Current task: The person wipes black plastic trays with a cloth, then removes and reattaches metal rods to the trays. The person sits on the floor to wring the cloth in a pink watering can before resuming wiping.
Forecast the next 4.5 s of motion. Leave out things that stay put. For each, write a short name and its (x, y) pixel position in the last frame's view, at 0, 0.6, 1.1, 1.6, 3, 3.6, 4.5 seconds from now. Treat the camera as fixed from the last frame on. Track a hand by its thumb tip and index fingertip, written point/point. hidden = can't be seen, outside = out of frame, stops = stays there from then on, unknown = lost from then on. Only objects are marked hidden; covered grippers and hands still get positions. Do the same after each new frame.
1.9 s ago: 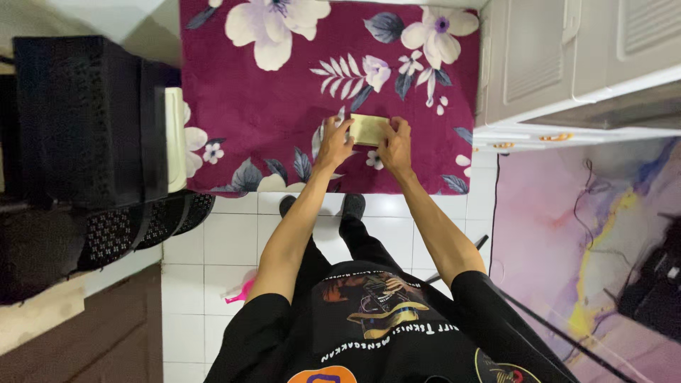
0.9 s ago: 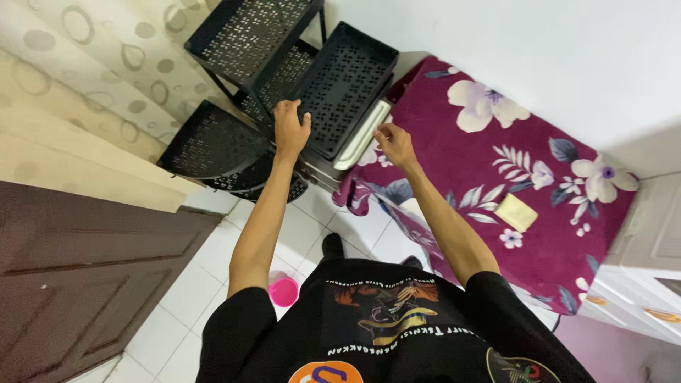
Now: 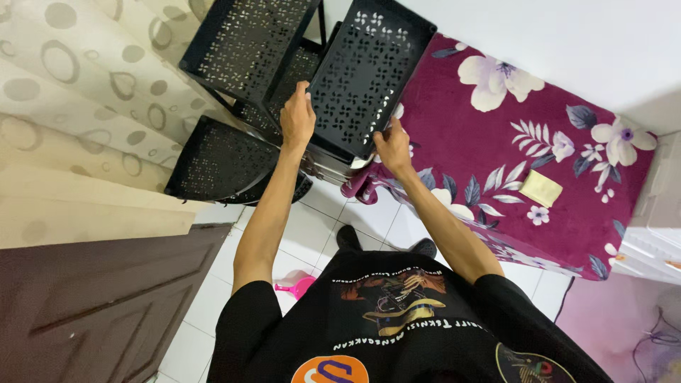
folded yellow cloth: (542, 188) (542, 188) (542, 188) (542, 188) outside (635, 41) (542, 174)
black perforated plastic tray: (367, 77) (481, 147) (512, 180) (541, 154) (617, 152) (599, 140) (585, 104)
left hand: (309, 94)/(306, 85) (430, 109)/(435, 101) (488, 136)/(500, 95) (515, 168)/(507, 134) (556, 154)/(555, 121) (533, 150)/(530, 114) (520, 131)/(513, 97)
right hand: (377, 132)/(388, 114) (541, 138)/(583, 114) (543, 166)/(542, 166) (555, 179)/(549, 188) (674, 127)/outside (599, 84)/(615, 47) (534, 199)/(537, 173)

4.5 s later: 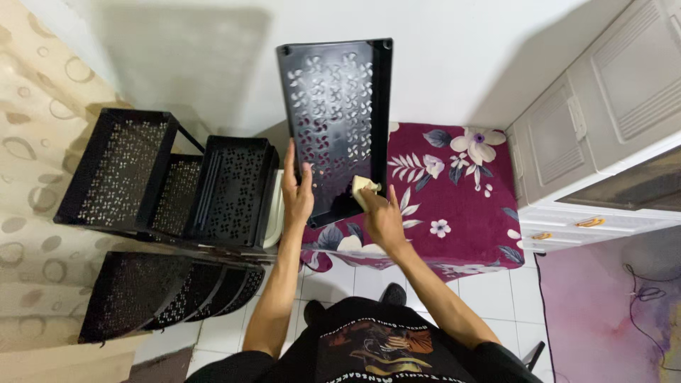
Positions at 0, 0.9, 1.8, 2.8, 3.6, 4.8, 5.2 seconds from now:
folded yellow cloth: (364, 187) (366, 191) (368, 189) (351, 181) (376, 173) (392, 138) (392, 157)
black perforated plastic tray: (337, 128) (344, 141) (341, 118) (356, 140) (350, 148) (368, 141) (356, 142)
left hand: (308, 164)/(294, 141) (320, 177)/(308, 154) (316, 158)/(299, 137) (323, 166)/(309, 144) (322, 176)/(310, 156) (332, 164)/(317, 141) (322, 165)/(308, 142)
right hand: (372, 210)/(361, 188) (370, 206)/(368, 187) (369, 213)/(364, 189) (358, 210)/(342, 189) (375, 202)/(368, 175) (391, 168)/(382, 137) (403, 173)/(405, 147)

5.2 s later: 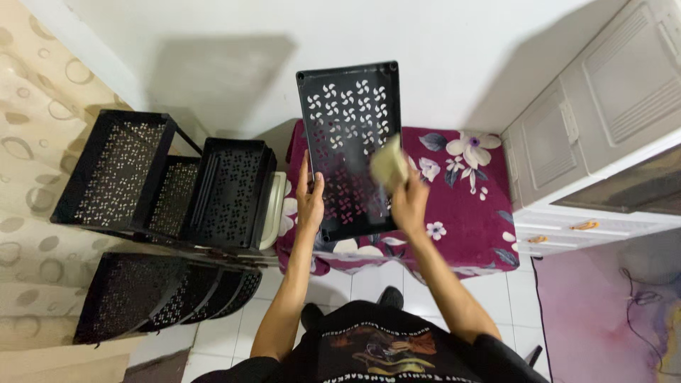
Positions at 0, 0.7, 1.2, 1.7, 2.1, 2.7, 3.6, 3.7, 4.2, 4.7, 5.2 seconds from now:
folded yellow cloth: (388, 164) (364, 111) (379, 176) (353, 194) (364, 153) (364, 159) (320, 98) (318, 106) (319, 142) (345, 219) (328, 124)
black perforated plastic tray: (353, 149) (372, 173) (342, 145) (362, 145) (370, 151) (371, 152) (362, 155) (359, 157) (362, 149) (369, 153) (350, 165)
left hand: (320, 172)/(307, 150) (332, 196)/(321, 173) (313, 174)/(300, 154) (328, 172)/(316, 150) (334, 177)/(323, 157) (332, 172)/(314, 152) (335, 126)/(340, 107) (329, 130)/(336, 105) (326, 152)/(331, 138) (343, 222)/(348, 207) (314, 135)/(327, 103)
right hand: (399, 178)/(400, 153) (379, 140)/(358, 115) (382, 201)/(378, 179) (367, 195)/(360, 181) (353, 194)/(351, 163) (405, 155)/(419, 131) (397, 158)/(409, 132) (396, 158)/(407, 131) (401, 153)/(411, 131) (406, 154)/(417, 133) (393, 168)/(397, 142)

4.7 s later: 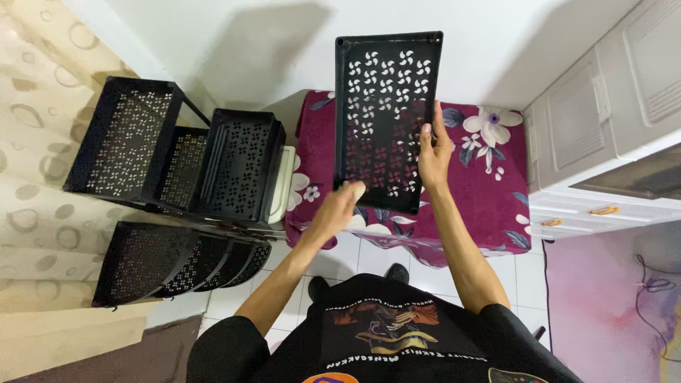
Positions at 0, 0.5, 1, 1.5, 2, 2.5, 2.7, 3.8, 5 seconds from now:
folded yellow cloth: (355, 190) (343, 87) (366, 181) (378, 175) (382, 100) (394, 164) (397, 192) (403, 127) (392, 133)
black perforated plastic tray: (385, 121) (364, 133) (404, 110) (403, 114) (384, 121) (387, 125) (398, 118) (381, 132) (368, 126)
left hand: (354, 193)/(359, 178) (327, 99)/(343, 64) (360, 198)/(363, 168) (371, 176)/(380, 163) (374, 122)/(385, 88) (385, 185)/(396, 157) (384, 210)/(399, 184) (392, 148)/(412, 118) (348, 157)/(328, 136)
right hand: (425, 124)/(439, 102) (409, 139)/(416, 110) (442, 121)/(460, 97) (441, 127)/(458, 102) (431, 128)/(442, 105) (432, 125)/(442, 102) (444, 120)/(456, 98) (427, 134)/(437, 110) (392, 144)/(401, 135)

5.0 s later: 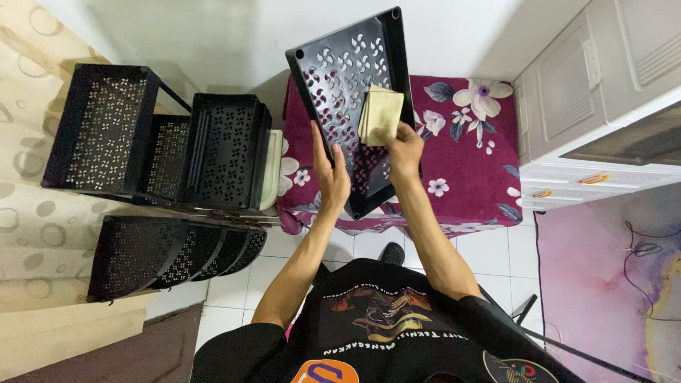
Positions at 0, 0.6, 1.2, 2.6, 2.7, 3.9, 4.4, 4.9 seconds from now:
folded yellow cloth: (381, 116) (361, 65) (395, 60) (414, 67) (407, 62) (377, 119) (372, 151) (403, 102)
black perforated plastic tray: (355, 111) (390, 131) (371, 136) (369, 132) (373, 131) (338, 90) (356, 81) (355, 95)
left hand: (336, 145)/(314, 123) (360, 150)/(342, 121) (346, 148)/(328, 120) (343, 153)/(325, 127) (349, 157)/(333, 131) (313, 116)/(292, 92) (319, 91)/(298, 68) (328, 106)/(309, 83)
right hand: (382, 127)/(391, 118) (362, 90)/(349, 70) (404, 92)/(390, 62) (414, 77)/(423, 53) (407, 75)/(421, 48) (383, 149)/(376, 112) (369, 172)/(359, 157) (402, 125)/(408, 92)

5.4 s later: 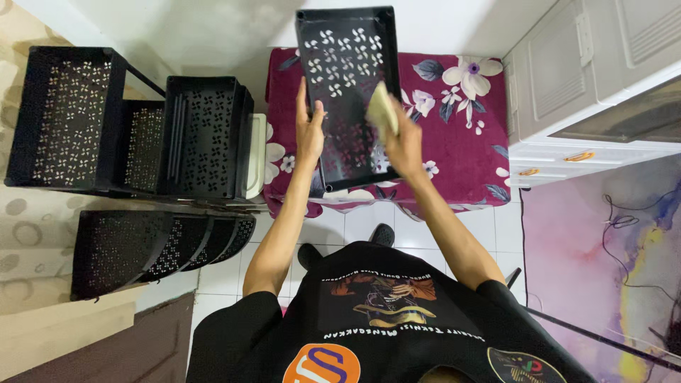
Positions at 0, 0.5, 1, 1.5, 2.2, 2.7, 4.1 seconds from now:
folded yellow cloth: (382, 110) (383, 107) (378, 127) (378, 127) (378, 127) (371, 116) (435, 141)
black perforated plastic tray: (350, 98) (379, 121) (374, 136) (359, 122) (349, 109) (352, 120) (352, 120)
left hand: (322, 101)/(305, 78) (347, 117)/(339, 90) (349, 130)/(340, 102) (301, 141)/(299, 134) (297, 124)/(290, 118) (367, 118)/(353, 96) (352, 168)/(351, 163)
right hand: (387, 128)/(385, 100) (376, 110)/(387, 89) (434, 89)/(435, 82) (422, 122)/(426, 122) (404, 126)/(408, 112) (406, 127)/(412, 112) (436, 138)/(433, 133)

